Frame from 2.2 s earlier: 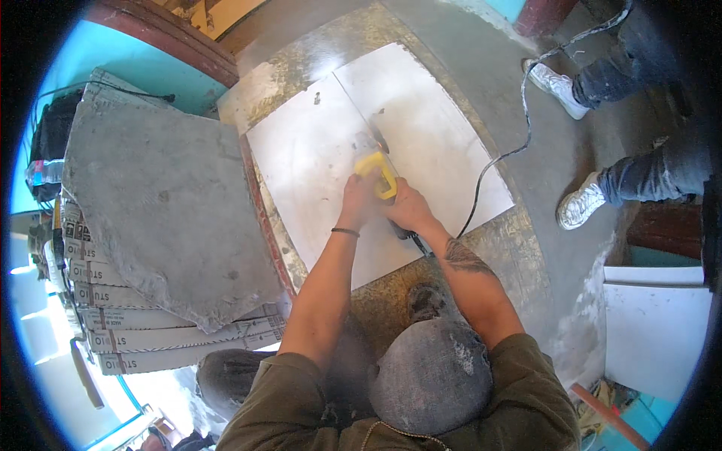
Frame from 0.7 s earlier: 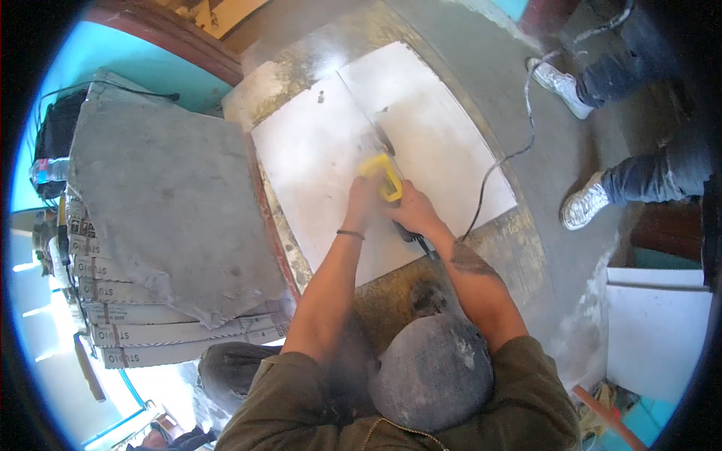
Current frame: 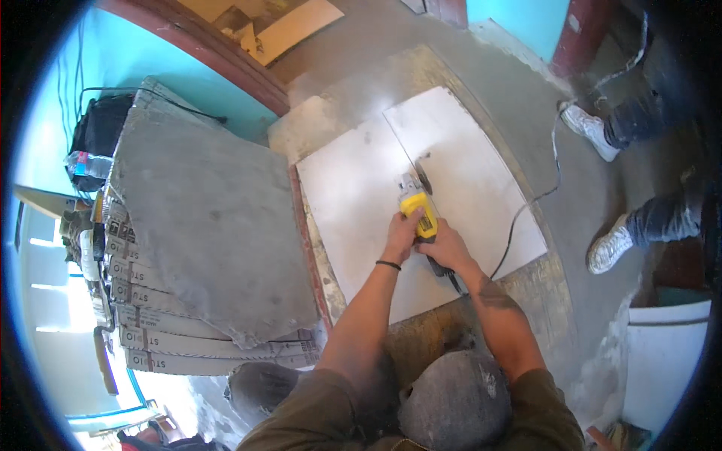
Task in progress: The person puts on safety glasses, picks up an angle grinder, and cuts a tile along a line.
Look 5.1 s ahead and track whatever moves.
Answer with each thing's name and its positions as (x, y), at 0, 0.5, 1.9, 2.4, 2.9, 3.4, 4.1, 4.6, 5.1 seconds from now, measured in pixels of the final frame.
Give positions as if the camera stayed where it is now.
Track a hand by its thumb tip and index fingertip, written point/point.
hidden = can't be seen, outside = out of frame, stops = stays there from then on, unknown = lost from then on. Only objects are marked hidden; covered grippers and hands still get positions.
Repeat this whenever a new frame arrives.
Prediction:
yellow angle grinder: (420, 213) (420, 224) (428, 230) (425, 232) (424, 225) (424, 229) (425, 233) (424, 231) (431, 242)
left hand: (422, 204)/(421, 208) (418, 212)/(412, 213) (422, 218)/(421, 221) (415, 223)/(413, 222) (419, 216)/(417, 215) (419, 218)/(417, 220) (422, 222)/(417, 224) (422, 218)/(419, 221) (426, 228)/(422, 230)
right hand: (418, 244)/(434, 222) (415, 250)/(430, 227) (421, 256)/(437, 234) (413, 260)/(428, 234) (416, 254)/(433, 232) (421, 257)/(436, 234) (423, 263)/(438, 241) (421, 260)/(436, 236) (425, 268)/(441, 246)

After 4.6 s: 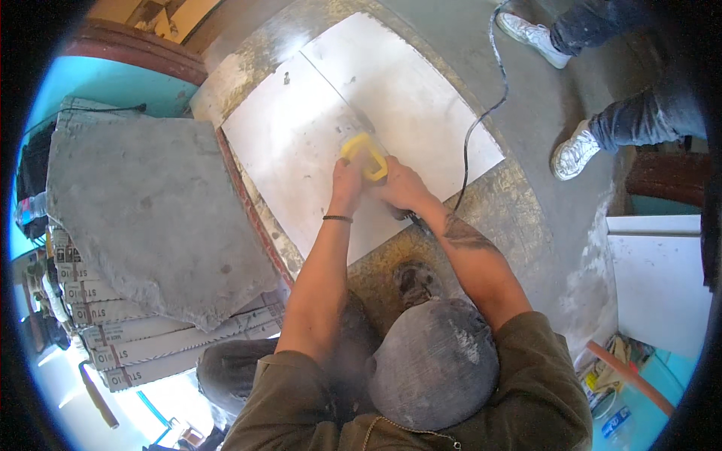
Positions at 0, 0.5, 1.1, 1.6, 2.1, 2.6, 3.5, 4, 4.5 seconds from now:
yellow angle grinder: (369, 159) (378, 169) (376, 167) (376, 166) (383, 178) (381, 175) (388, 182) (393, 179) (384, 173)
left hand: (364, 146)/(363, 151) (370, 156)/(368, 160) (369, 154)/(366, 158) (370, 153)/(369, 158) (378, 165)/(375, 166) (375, 161)/(374, 163) (381, 170)/(379, 168) (386, 172)/(379, 172) (380, 165)/(374, 167)
right hand: (370, 189)/(383, 162) (376, 198)/(390, 172) (380, 198)/(391, 169) (376, 197)/(391, 169) (387, 208)/(398, 178) (388, 206)/(397, 175) (389, 212)/(399, 183) (392, 215)/(404, 187) (388, 208)/(399, 180)

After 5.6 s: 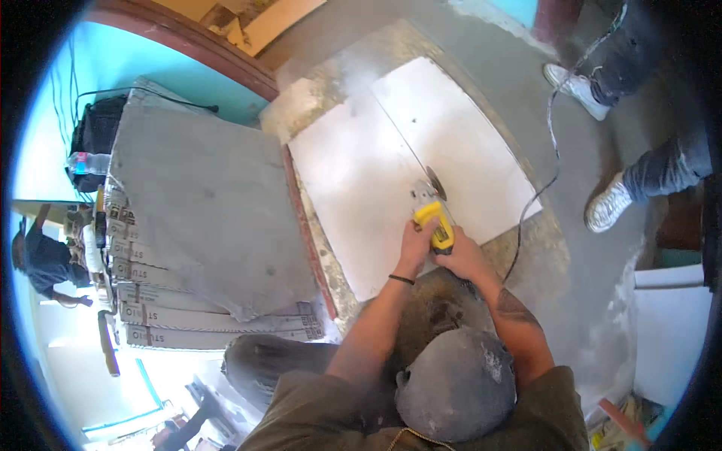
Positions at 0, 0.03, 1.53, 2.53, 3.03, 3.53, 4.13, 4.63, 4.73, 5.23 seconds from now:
yellow angle grinder: (437, 223) (438, 223) (441, 234) (446, 238) (448, 241) (448, 241) (444, 232) stops
left hand: (434, 214)/(428, 214) (435, 213)/(429, 214) (439, 225)/(437, 223) (442, 226)/(439, 224) (445, 230)/(441, 227) (443, 228)/(439, 227) (441, 223)/(436, 220) stops
right hand: (433, 253)/(445, 223) (434, 254)/(447, 226) (439, 266)/(451, 235) (443, 268)/(456, 240) (444, 272)/(459, 244) (445, 268)/(459, 241) (440, 257)/(456, 233) (443, 271)/(456, 234) (443, 270)/(456, 235) (440, 260)/(455, 233)

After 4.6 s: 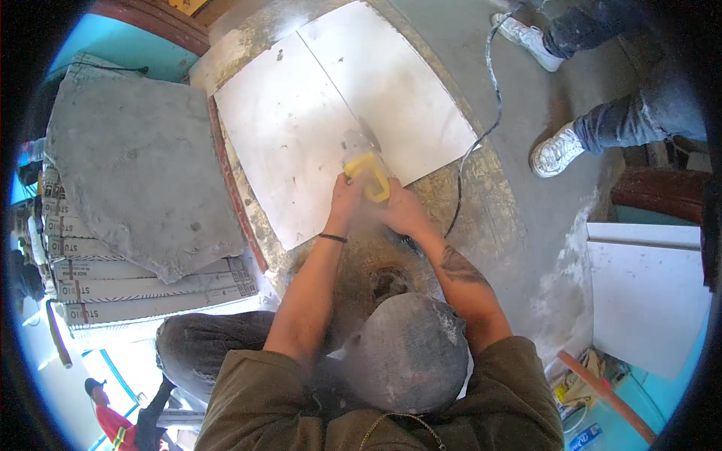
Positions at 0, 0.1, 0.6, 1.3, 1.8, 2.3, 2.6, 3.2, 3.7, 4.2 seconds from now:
yellow angle grinder: (372, 178) (372, 178) (370, 175) (383, 195) (386, 203) (394, 212) (394, 217) (400, 222) stops
left hand: (368, 166)/(365, 165) (368, 167)/(364, 166) (366, 163)/(361, 165) (377, 183)/(373, 180) (383, 192)/(375, 190) (386, 200)/(379, 198) (387, 207)/(381, 203) (394, 215)/(385, 203) (396, 216)/(386, 210) (396, 216)/(389, 208)
right hand: (370, 212)/(384, 173) (370, 211)/(384, 174) (366, 200)/(382, 172) (377, 223)/(392, 190) (382, 233)/(396, 201) (390, 243)/(400, 212) (393, 248)/(401, 215) (397, 256)/(408, 225) stops

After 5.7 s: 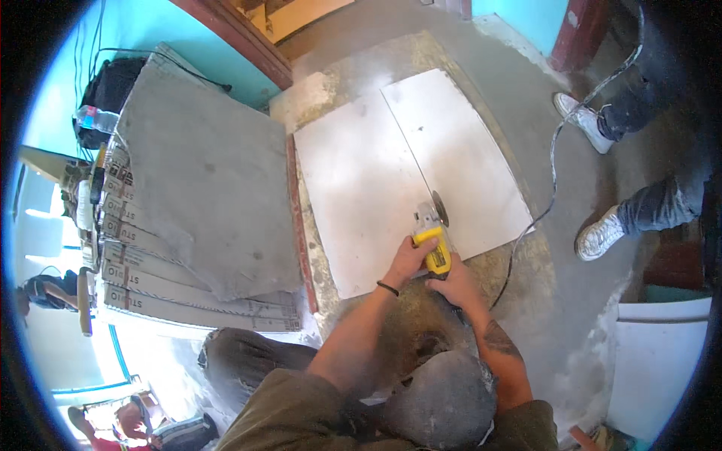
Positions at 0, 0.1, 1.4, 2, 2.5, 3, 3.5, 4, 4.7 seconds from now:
yellow angle grinder: (434, 248) (435, 250) (434, 252) (437, 261) (438, 257) (439, 267) (436, 262) (441, 273) (443, 275)
left hand: (437, 236)/(432, 236) (436, 237)/(429, 239) (436, 241)/(433, 240) (435, 247)/(436, 251) (437, 242)/(437, 245) (439, 252)/(435, 252) (436, 248)/(429, 247) (440, 258)/(436, 256) (442, 260)/(439, 260)
right hand: (428, 279)/(444, 253) (428, 281)/(445, 255) (430, 285)/(447, 257) (431, 293)/(446, 265) (430, 288)/(445, 259) (433, 298)/(448, 272) (431, 293)/(446, 266) (435, 303)/(451, 277) (435, 306)/(450, 280)

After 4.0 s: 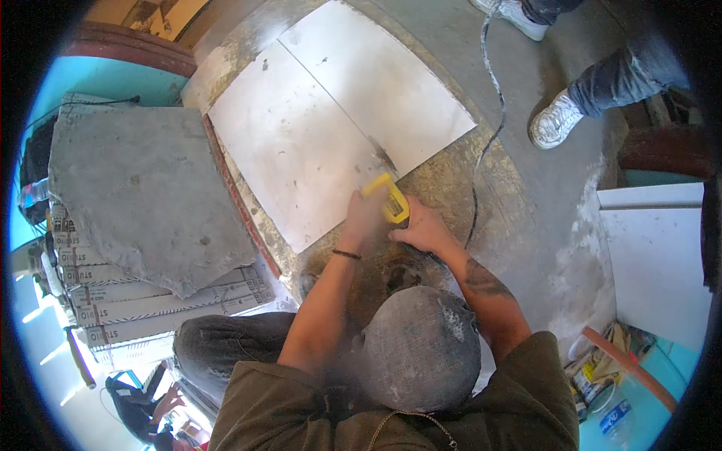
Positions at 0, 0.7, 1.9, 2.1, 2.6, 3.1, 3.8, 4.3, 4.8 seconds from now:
yellow angle grinder: (390, 198) (392, 200) (400, 214) (403, 215) (399, 210) (400, 211) stops
left hand: (384, 183)/(381, 183) (386, 185)/(385, 186) (393, 200)/(388, 196) (398, 203)/(395, 195) (393, 196)/(387, 194) (392, 199)/(384, 201) (395, 203)/(388, 199) stops
right hand: (391, 231)/(402, 200) (393, 234)/(402, 203) (402, 247)/(411, 216) (405, 249)/(415, 219) (401, 245)/(408, 213) (400, 242)/(409, 208) (402, 245)/(413, 212) stops

